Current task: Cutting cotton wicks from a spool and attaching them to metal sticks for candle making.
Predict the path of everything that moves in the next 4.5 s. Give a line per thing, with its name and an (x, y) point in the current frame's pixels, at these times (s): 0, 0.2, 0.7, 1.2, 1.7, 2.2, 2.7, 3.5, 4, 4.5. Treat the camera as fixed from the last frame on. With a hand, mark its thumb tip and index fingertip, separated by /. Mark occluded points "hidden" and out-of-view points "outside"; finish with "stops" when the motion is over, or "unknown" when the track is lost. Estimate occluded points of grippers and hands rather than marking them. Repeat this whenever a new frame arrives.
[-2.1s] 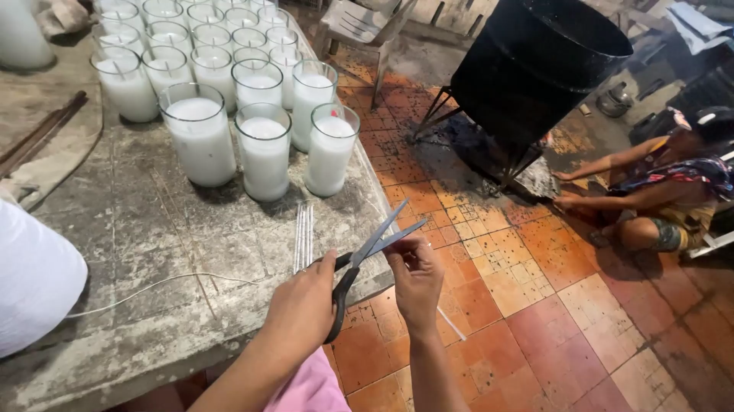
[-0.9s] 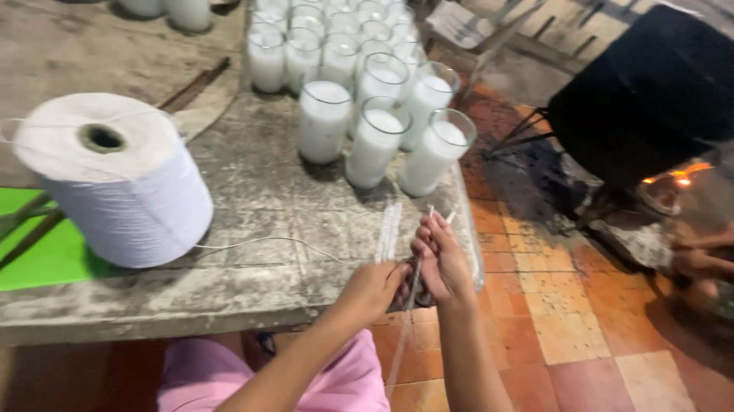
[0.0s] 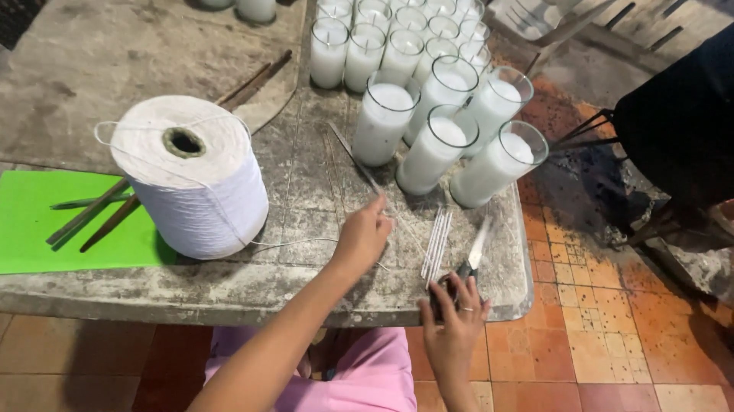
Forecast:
scissors with black and red handles: (469, 264) (464, 263) (482, 274) (474, 256) stops
thin brown stick: (342, 181) (342, 181) (342, 181) (342, 181) (342, 181) (336, 191) (353, 212) (399, 266) (423, 284) (423, 284)
loose strand of white cotton thread: (300, 240) (300, 240) (292, 243) (283, 272) (301, 257) (302, 257) (287, 256) (266, 284) (262, 281) (257, 273)
left hand: (391, 223)/(383, 192) (395, 273)/(386, 251) (365, 248)/(362, 258) (361, 274)/(359, 274) (316, 262)/(318, 257) (325, 256)/(331, 250) (320, 246)/(318, 247) (341, 274)/(341, 272) (344, 277)/(344, 273) (340, 286)/(347, 274)
right hand: (416, 306)/(431, 284) (446, 294)/(454, 277) (468, 295)/(484, 282) (367, 269)/(369, 259) (339, 237)/(360, 228) (353, 235)/(359, 236) (361, 244)/(366, 237) (354, 297)/(357, 303) (352, 284)/(350, 261) (360, 281)/(348, 279)

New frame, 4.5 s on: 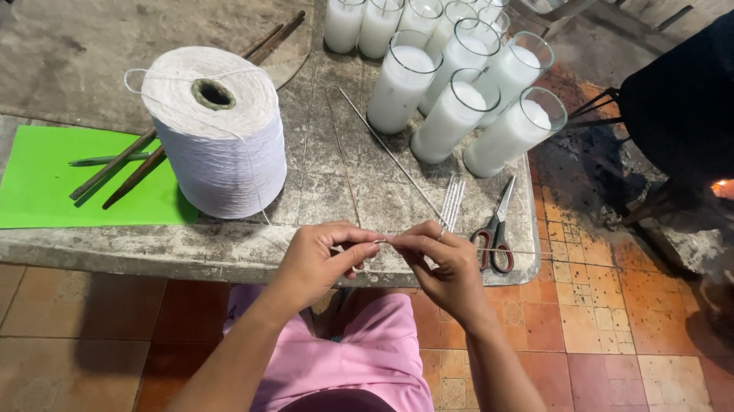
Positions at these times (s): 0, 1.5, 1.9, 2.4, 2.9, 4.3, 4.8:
thin brown stick: (461, 247) (462, 258) (463, 257) (456, 252) (462, 246) (461, 235) (464, 231)
loose strand of white cotton thread: (284, 240) (288, 248) (370, 232) (368, 235) (376, 237) (374, 237) (379, 230)
left hand: (377, 249)/(382, 238) (384, 250)/(387, 252) (369, 216)/(371, 224) (372, 209)/(371, 219) (373, 235)/(377, 229) (384, 257)/(382, 259) (378, 229)/(376, 226)
right hand: (397, 244)/(386, 243) (395, 245)/(383, 240) (396, 248)/(381, 248) (389, 247)/(379, 253) (393, 241)/(386, 245) (383, 226)/(382, 228) (390, 227)/(388, 228)

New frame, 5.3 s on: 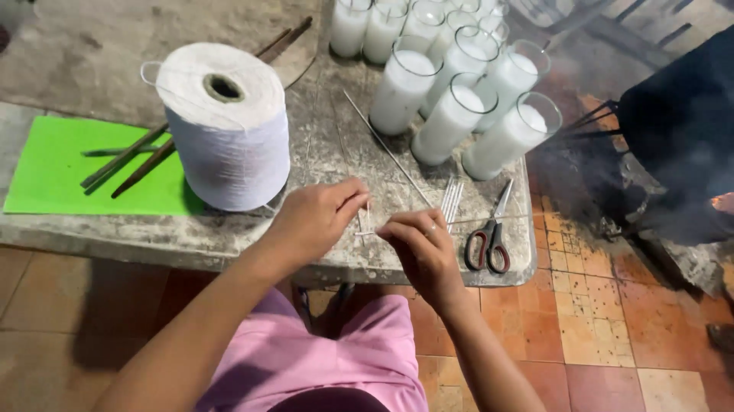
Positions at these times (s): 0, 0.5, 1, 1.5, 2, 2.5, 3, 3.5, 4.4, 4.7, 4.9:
thin brown stick: (454, 223) (460, 213) (464, 218) (459, 209) (453, 211) (448, 210) (445, 215) (438, 210) (438, 210) (431, 213) (424, 214)
loose strand of white cotton thread: (365, 222) (369, 223) (373, 224) (365, 219) (369, 216) (363, 208) (357, 211) (356, 215) (359, 216) (354, 222) (349, 229)
left hand: (366, 196)/(366, 196) (366, 240)/(369, 233) (370, 210)/(370, 209) (383, 247)/(378, 244) (368, 214)/(371, 208) (364, 185)/(373, 183) (359, 205)/(360, 198) (363, 242)/(356, 245) (369, 249)/(375, 260) (355, 215)/(353, 226) (347, 214)/(367, 225)
right hand: (385, 227)/(379, 230) (386, 218)/(389, 219) (389, 216)/(387, 217) (380, 211)/(382, 215) (372, 215)/(374, 217) (374, 215)/(374, 218) (382, 214)/(376, 214) (381, 213)/(383, 214) (381, 212)/(379, 213) (372, 224)/(369, 226) (372, 225)/(364, 227)

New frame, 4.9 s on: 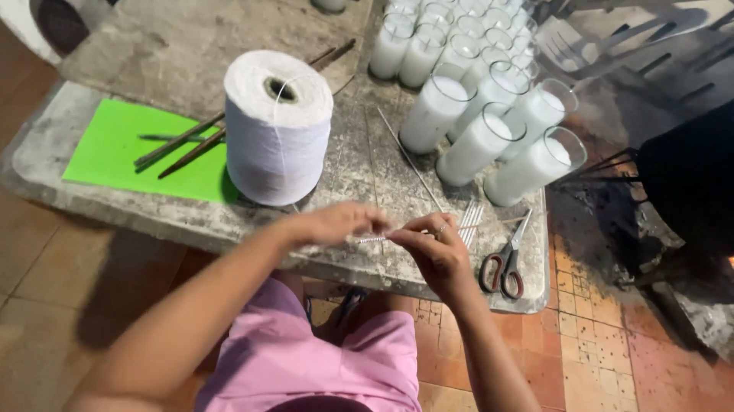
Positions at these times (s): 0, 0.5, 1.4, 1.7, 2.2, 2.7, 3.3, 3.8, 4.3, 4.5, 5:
thin brown stick: (450, 230) (421, 225) (370, 130) (390, 132) (373, 146) (379, 137) (374, 141) (371, 137) (382, 141) (377, 140) (383, 136)
loose strand of white cotton thread: (376, 238) (386, 251) (389, 229) (385, 233) (381, 232) (383, 230) (381, 227) (378, 225) (379, 223) (380, 223) (386, 222)
left hand: (375, 224)/(392, 237) (384, 260)/(386, 260) (390, 223)/(391, 216) (386, 224)/(386, 216) (379, 224)/(380, 217) (382, 222)/(381, 216) (380, 220)/(380, 213) (377, 215)/(378, 209) (385, 220)/(387, 212) (380, 215)/(380, 209) (386, 216)/(387, 210)
right hand: (399, 236)/(392, 236) (399, 249)/(386, 252) (387, 239)/(391, 229) (380, 244)/(381, 237) (378, 237)/(371, 239) (382, 233)/(370, 240) (372, 235)/(377, 234) (376, 228)/(371, 236) (380, 227)/(366, 236) (372, 228)/(376, 229) (388, 226)/(378, 234)

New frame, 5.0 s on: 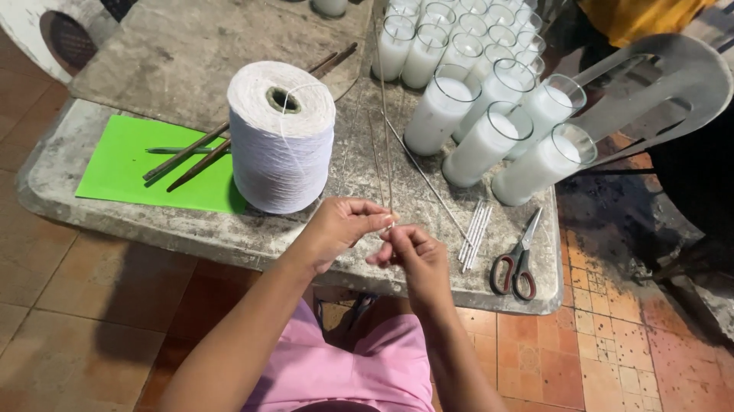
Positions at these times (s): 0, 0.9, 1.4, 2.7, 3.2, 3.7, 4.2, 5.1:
thin brown stick: (387, 137) (391, 130) (396, 118) (389, 117) (374, 130) (379, 122) (387, 145) (410, 145)
left hand: (392, 218)/(392, 212) (397, 217)/(398, 211) (399, 200)/(401, 191) (401, 209)/(404, 208) (400, 206)/(392, 211) (396, 212)/(383, 211) (398, 205)/(408, 192) (415, 212)/(408, 214)
right hand: (394, 228)/(385, 236) (401, 226)/(389, 230) (392, 220)/(394, 214) (402, 220)/(389, 225) (404, 224)/(389, 242) (399, 230)/(392, 250) (409, 235)/(402, 255) (398, 224)/(388, 228)

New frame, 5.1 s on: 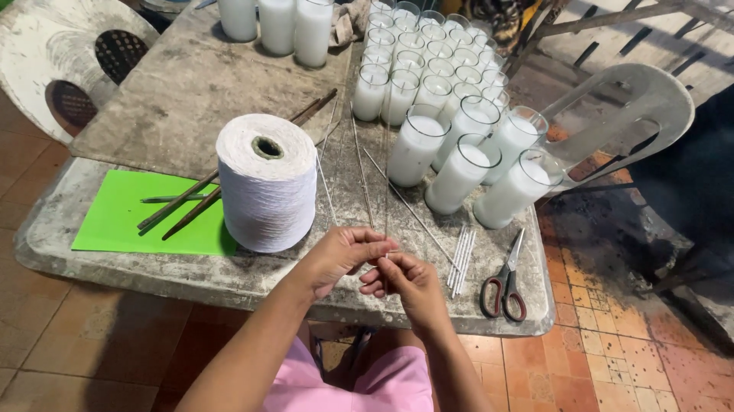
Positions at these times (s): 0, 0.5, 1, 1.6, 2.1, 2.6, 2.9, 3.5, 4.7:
thin brown stick: (387, 183) (373, 193) (366, 195) (349, 182) (367, 203) (344, 199) (360, 207) (355, 200) (383, 203)
loose strand of white cotton thread: (387, 254) (386, 250) (378, 259) (378, 251) (374, 266) (355, 266) (367, 264) (367, 260) (395, 259)
left hand: (396, 245)/(389, 247) (391, 242)/(398, 236) (388, 244)/(372, 252) (378, 242)/(379, 241) (376, 261)/(374, 259) (357, 258)/(356, 254) (371, 266)/(369, 263) (368, 258)/(366, 256) (393, 253)/(395, 249)
right hand: (381, 257)/(372, 262) (390, 258)/(377, 274) (375, 267)/(365, 285) (377, 263)/(370, 267) (360, 274)/(368, 273) (379, 240)/(387, 241) (372, 217)/(379, 218) (360, 209)/(364, 205) (390, 266)/(389, 271)

